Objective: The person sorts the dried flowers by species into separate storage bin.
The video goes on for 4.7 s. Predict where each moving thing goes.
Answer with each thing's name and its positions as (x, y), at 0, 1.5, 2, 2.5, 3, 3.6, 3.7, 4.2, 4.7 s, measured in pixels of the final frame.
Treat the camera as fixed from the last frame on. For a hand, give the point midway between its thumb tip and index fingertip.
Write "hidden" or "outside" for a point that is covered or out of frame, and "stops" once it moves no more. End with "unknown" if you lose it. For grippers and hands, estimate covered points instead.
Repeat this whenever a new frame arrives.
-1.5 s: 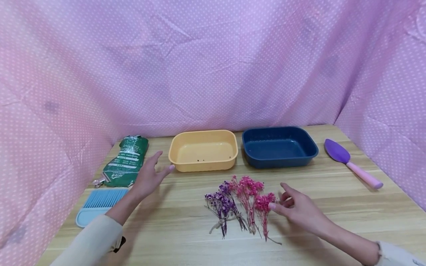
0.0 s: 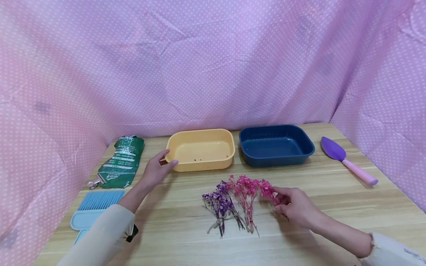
small bright pink dried flower bunch: (272, 194) (225, 138) (210, 137) (209, 144) (203, 154) stops
right hand: (273, 201) (225, 140) (210, 140) (209, 147) (210, 147) (228, 141) (233, 145) (253, 166) (260, 189)

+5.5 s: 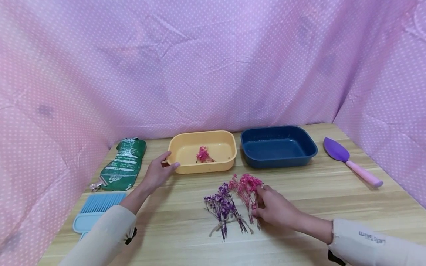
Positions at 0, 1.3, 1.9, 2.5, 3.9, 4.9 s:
tall bright pink dried flower bunch: (252, 194) (260, 181) (263, 187) (261, 171) (213, 131) (208, 150)
right hand: (253, 209) (268, 189) (273, 197) (268, 182) (217, 140) (213, 146)

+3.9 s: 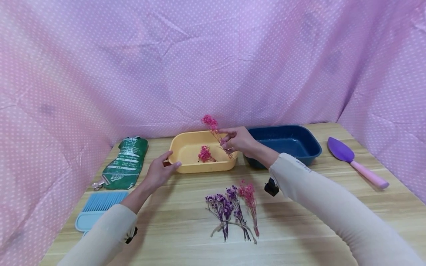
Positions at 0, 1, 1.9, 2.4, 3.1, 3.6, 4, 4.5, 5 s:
tall bright pink dried flower bunch: (215, 131) (210, 150) stops
pale pink dried flower bunch: (250, 200) (250, 200) (250, 200) (250, 200) (250, 200) (253, 201) (255, 196) (256, 179) (241, 153)
right hand: (218, 139) (215, 146) (234, 151) (262, 175) (256, 203) (249, 209) (254, 203) (255, 182) (240, 156)

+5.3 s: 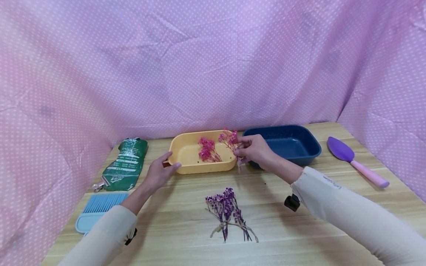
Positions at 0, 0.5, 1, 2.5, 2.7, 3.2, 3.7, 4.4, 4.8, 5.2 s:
pale pink dried flower bunch: (233, 146) (217, 139) (215, 146) stops
left hand: (172, 158) (172, 158) (172, 157) (167, 156) (166, 161) (172, 177) (188, 198) (201, 213) (212, 220) (216, 216)
right hand: (233, 147) (216, 138) (214, 144) (299, 146) (307, 144) (319, 142) (318, 145) stops

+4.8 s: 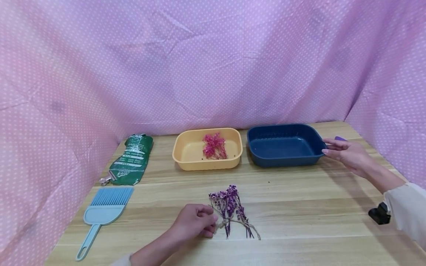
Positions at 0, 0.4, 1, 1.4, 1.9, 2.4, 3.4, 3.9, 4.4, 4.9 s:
branching purple dried flower bunch: (222, 205) (223, 202) (217, 193) (219, 183) (230, 170) (244, 152) (258, 138) (271, 147) stops
left hand: (215, 217) (219, 213) (210, 210) (215, 198) (229, 184) (245, 164) (262, 145) (262, 146) (235, 180) (225, 209)

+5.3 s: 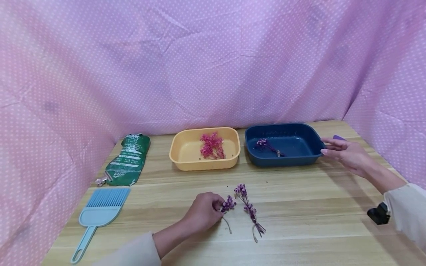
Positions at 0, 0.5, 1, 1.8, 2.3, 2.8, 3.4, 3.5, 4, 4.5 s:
short purple dried flower bunch: (226, 208) (226, 198) (236, 177) (260, 143) (266, 150) stops
slender purple dried flower bunch: (250, 208) (250, 208) (250, 208) (250, 208) (250, 208) (250, 208) (250, 205) (249, 205) (247, 205) (256, 165)
left hand: (222, 214) (225, 206) (236, 180) (260, 144) (251, 142) (240, 190) (249, 208) (246, 208) (250, 210) (258, 171)

